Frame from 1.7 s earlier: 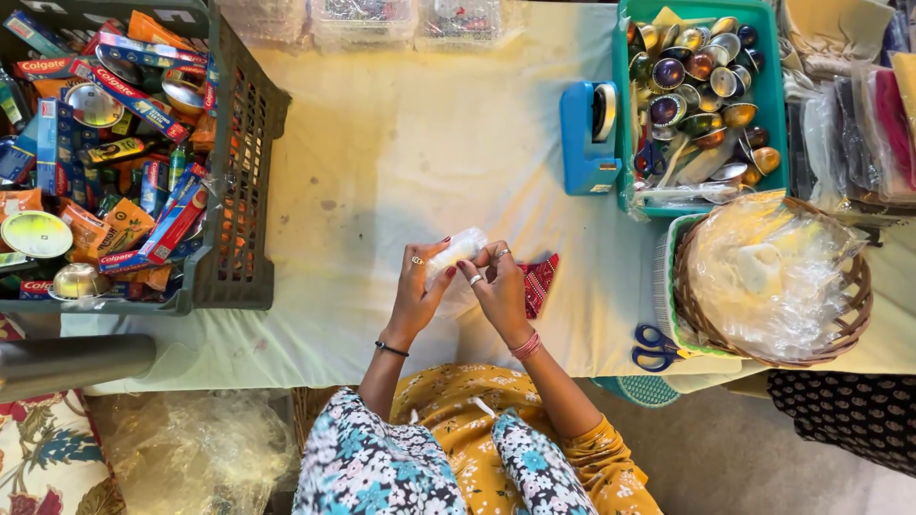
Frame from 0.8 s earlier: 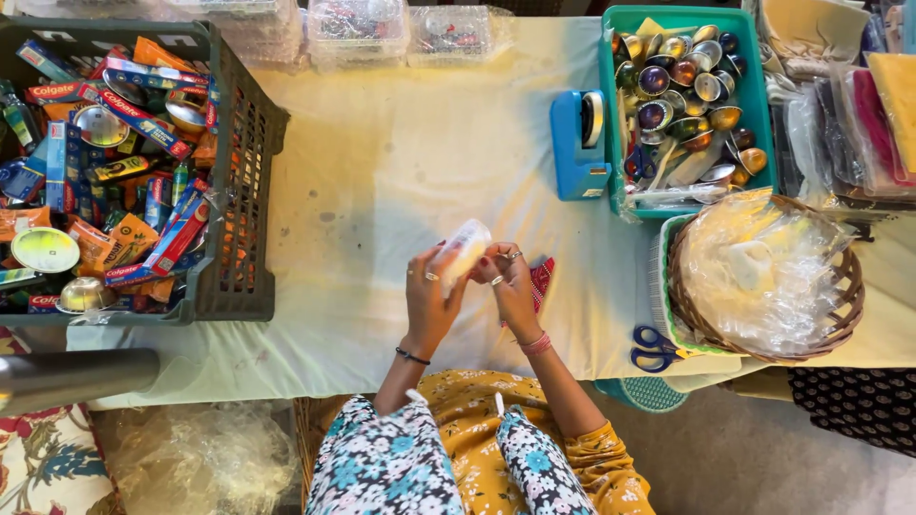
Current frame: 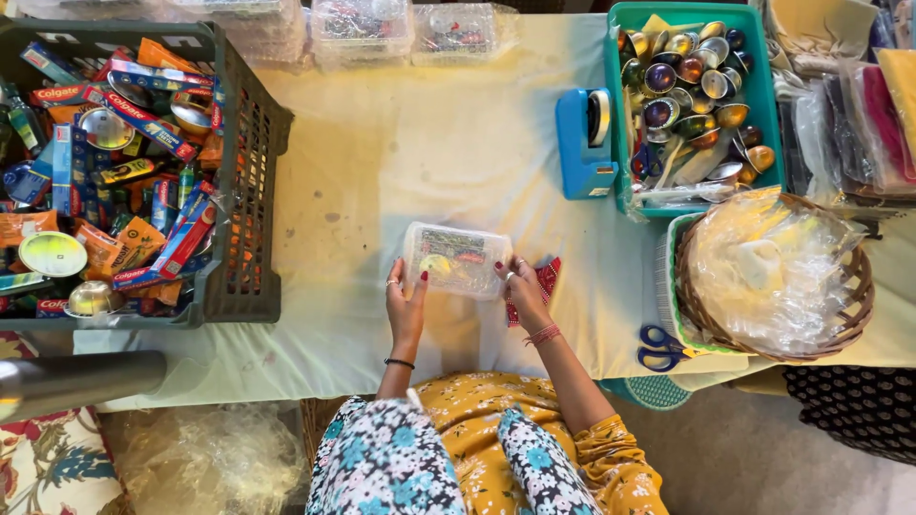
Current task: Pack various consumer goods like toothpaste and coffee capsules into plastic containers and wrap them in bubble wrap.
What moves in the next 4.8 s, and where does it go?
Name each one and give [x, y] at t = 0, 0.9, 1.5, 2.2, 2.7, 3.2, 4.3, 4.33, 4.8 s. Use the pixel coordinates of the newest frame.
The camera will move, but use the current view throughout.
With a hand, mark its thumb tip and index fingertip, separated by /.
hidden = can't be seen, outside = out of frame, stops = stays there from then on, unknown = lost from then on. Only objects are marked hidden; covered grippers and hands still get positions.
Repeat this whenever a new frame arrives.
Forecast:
clear plastic container wrapped in bubble wrap: [457, 260] [441, 203] outside outside outside [530, 13] stops
left hand: [424, 273]/[399, 259] [411, 281]/[383, 259] [413, 282]/[384, 260] [413, 284]/[385, 263] [414, 285]/[385, 263] [416, 287]/[386, 263] stops
right hand: [497, 267]/[494, 257] [469, 263]/[467, 231] [494, 76]/[498, 42] [567, 45]/[570, 20] [572, 58]/[569, 46] [562, 66]/[558, 64] [475, 254]/[476, 224] [476, 260]/[477, 230] [490, 304]/[495, 273]

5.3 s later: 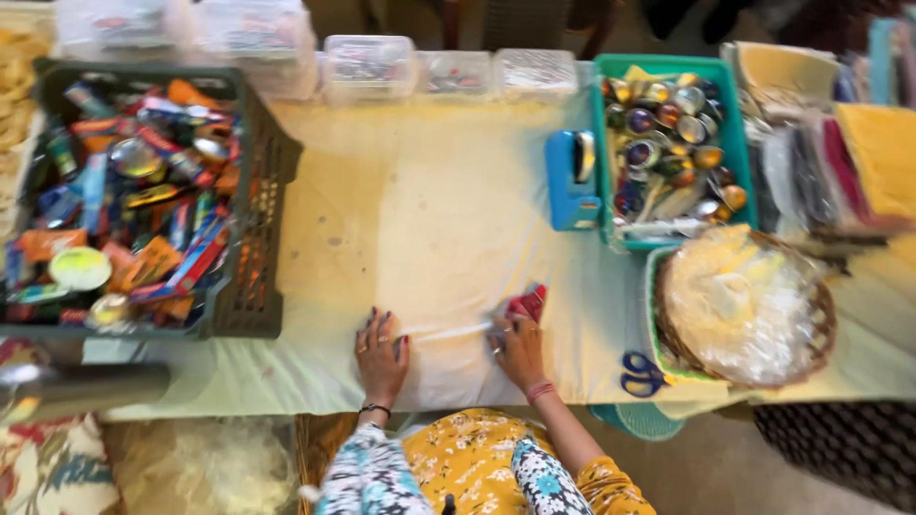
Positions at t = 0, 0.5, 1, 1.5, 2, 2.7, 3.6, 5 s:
red patterned cloth: [528, 303] [525, 314] [523, 315] [524, 310] [524, 310] [525, 309] [525, 305] [516, 321]
small blue and red toothpaste box: [195, 255] [195, 255] [211, 224] [182, 220] [151, 216] [175, 222] [436, 303] [441, 260]
small blue and red toothpaste box: [203, 265] hidden hidden hidden [164, 213] [192, 212] [333, 218] [337, 245]
left hand: [401, 340]/[384, 317] [191, 260]/[169, 247] [229, 229]/[187, 209] [240, 220]/[178, 209] [125, 189]/[123, 195] [180, 197]/[182, 163] [334, 221]/[333, 213] [345, 239]/[348, 233]
right hand: [491, 341]/[496, 324] [497, 329]/[503, 326] [497, 330]/[503, 327] [498, 328]/[503, 326] [498, 326]/[504, 324] [499, 326]/[505, 324] [500, 324]/[506, 322] [388, 321]/[380, 284]

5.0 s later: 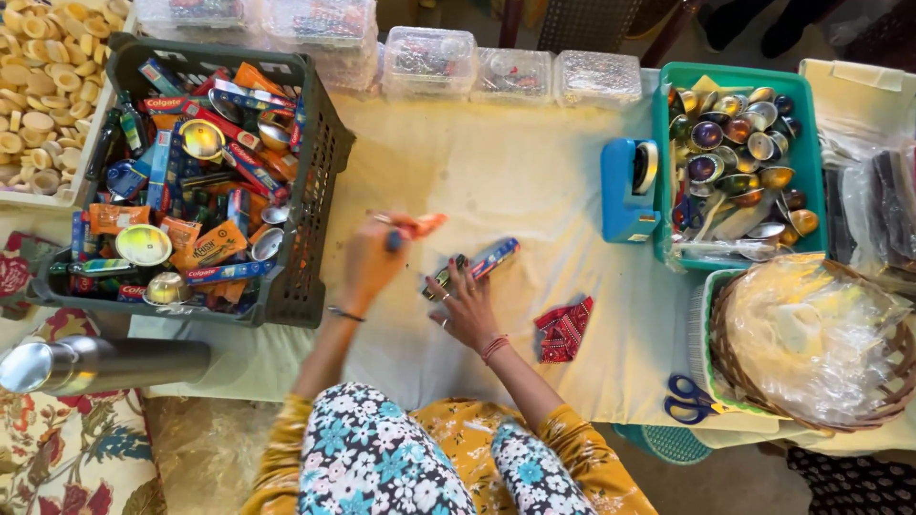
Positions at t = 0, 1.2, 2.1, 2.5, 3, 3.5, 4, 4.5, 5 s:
red patterned cloth: [564, 329] [578, 314] [585, 306] [514, 253] [497, 257] [490, 253] [503, 242] [504, 241] [504, 254]
small blue and red toothpaste box: [491, 259] [525, 252] [538, 268] [520, 231] [495, 230] [494, 234] [502, 259] [499, 251] [496, 243]
small blue and red toothpaste box: [392, 236] [249, 214] stops
small dark green bottle: [442, 279] hidden [457, 300] stops
small orange sachet: [419, 225] hidden [438, 275] stops
left hand: [404, 231]/[408, 226] [509, 277]/[494, 248] [524, 266]/[523, 258] [505, 246]/[526, 226] [473, 241]/[496, 217] [479, 238]/[510, 224] [489, 241]/[507, 220] [499, 247]/[516, 230] [489, 245]/[489, 226]
right hand: [432, 316]/[428, 277] [538, 331]/[547, 306] [584, 297]/[578, 282] [512, 271]/[521, 240] [472, 286]/[474, 247] [474, 279]/[473, 232] [519, 264]/[500, 235] [515, 262]/[511, 229] [518, 267]/[514, 240]

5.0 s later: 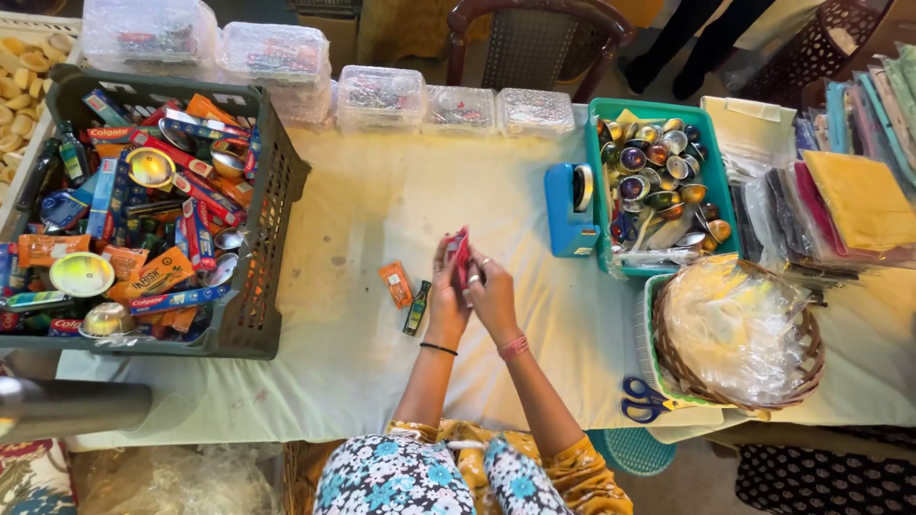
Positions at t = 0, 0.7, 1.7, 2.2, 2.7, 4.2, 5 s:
red patterned cloth: [461, 257] [450, 306] [474, 253] [487, 249] [479, 284] [454, 313] [471, 313]
small blue and red toothpaste box: [452, 250] [426, 257] [466, 278] [488, 289] [475, 256] [445, 267] [456, 259]
left hand: [445, 253]/[444, 235] [408, 242]/[426, 227] [467, 255]/[485, 243] [473, 252]/[479, 240] [466, 246]/[469, 233] [447, 242]/[446, 230] [438, 235]/[444, 218]
right hand: [474, 270]/[469, 245] [447, 296]/[449, 271] [470, 263]/[481, 236] [488, 259]/[487, 244] [485, 267]/[474, 264] [459, 285]/[449, 292] [490, 270]/[469, 264]

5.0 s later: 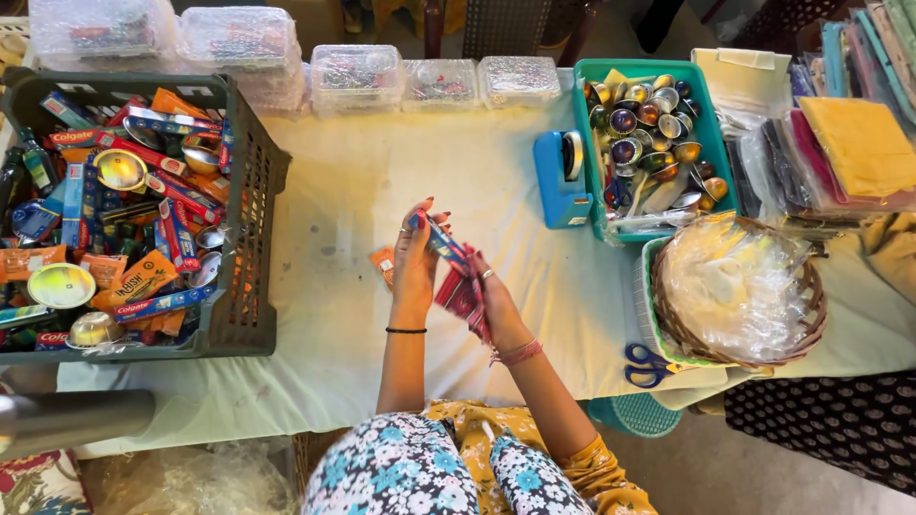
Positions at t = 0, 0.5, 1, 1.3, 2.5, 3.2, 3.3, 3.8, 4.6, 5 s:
red patterned cloth: [464, 298] [475, 281] [489, 235] [488, 222] [448, 263] [446, 269] [438, 263] [425, 262] [442, 228] [432, 237]
small blue and red toothpaste box: [444, 245] [458, 238] [469, 239] [482, 246] [441, 228] [430, 240] [432, 239] [416, 229] [443, 217] [431, 223]
left hand: [423, 221]/[428, 204] [480, 250]/[478, 227] [469, 252]/[467, 237] [489, 262]/[471, 222] [401, 224]/[413, 208] [414, 219]/[414, 206] [419, 216]/[427, 198] [396, 217]/[415, 189] [427, 215]/[454, 192] [415, 217]/[438, 204]
right hand: [480, 253]/[459, 249] [493, 256]/[481, 242] [496, 237]/[492, 211] [504, 215]/[492, 213] [448, 270]/[444, 254] [452, 281]/[449, 261] [441, 282]/[435, 257] [434, 297]/[414, 248] [442, 264]/[439, 216] [452, 275]/[436, 232]

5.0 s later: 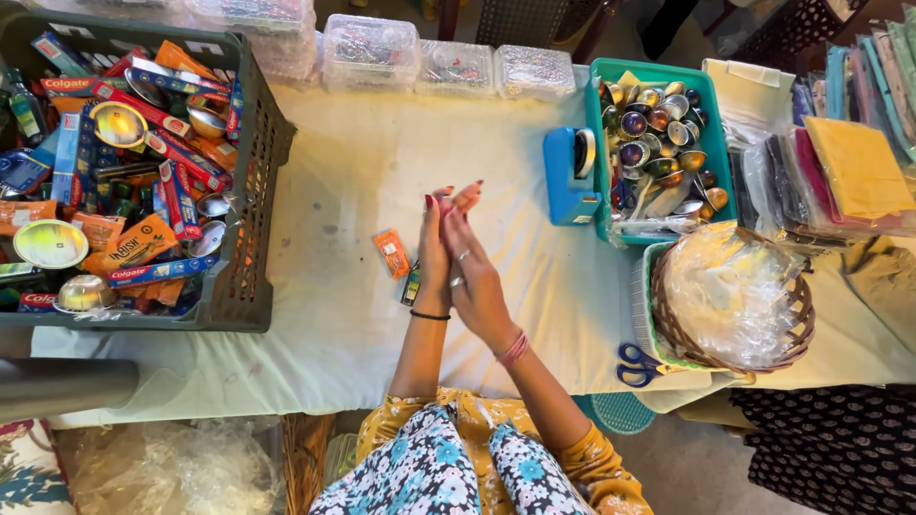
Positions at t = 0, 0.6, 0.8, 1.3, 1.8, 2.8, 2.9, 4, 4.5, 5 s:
red patterned cloth: [447, 222] [457, 224] [437, 239] [437, 244] [448, 231] [477, 210] [468, 222] [449, 221] [462, 223] [461, 220]
small blue and red toothpaste box: [442, 207] [452, 212] [425, 217] [427, 215] [437, 202] [447, 198] [448, 198] [445, 196] hidden hidden
left hand: [427, 200]/[451, 189] [432, 198]/[471, 178] [405, 202]/[439, 179] [403, 199]/[423, 170] [428, 197]/[447, 171] [454, 198]/[479, 181] [440, 198]/[460, 176] [438, 210]/[456, 182] [460, 215]/[479, 185] [446, 204]/[464, 175]
right hand: [462, 263]/[452, 217] [463, 251]/[456, 204] [453, 289]/[434, 240] [442, 277]/[438, 226] [450, 267]/[446, 222] [442, 245]/[475, 191] [430, 264]/[453, 208] [432, 268]/[441, 214] [443, 260]/[462, 208] [442, 254]/[464, 202]

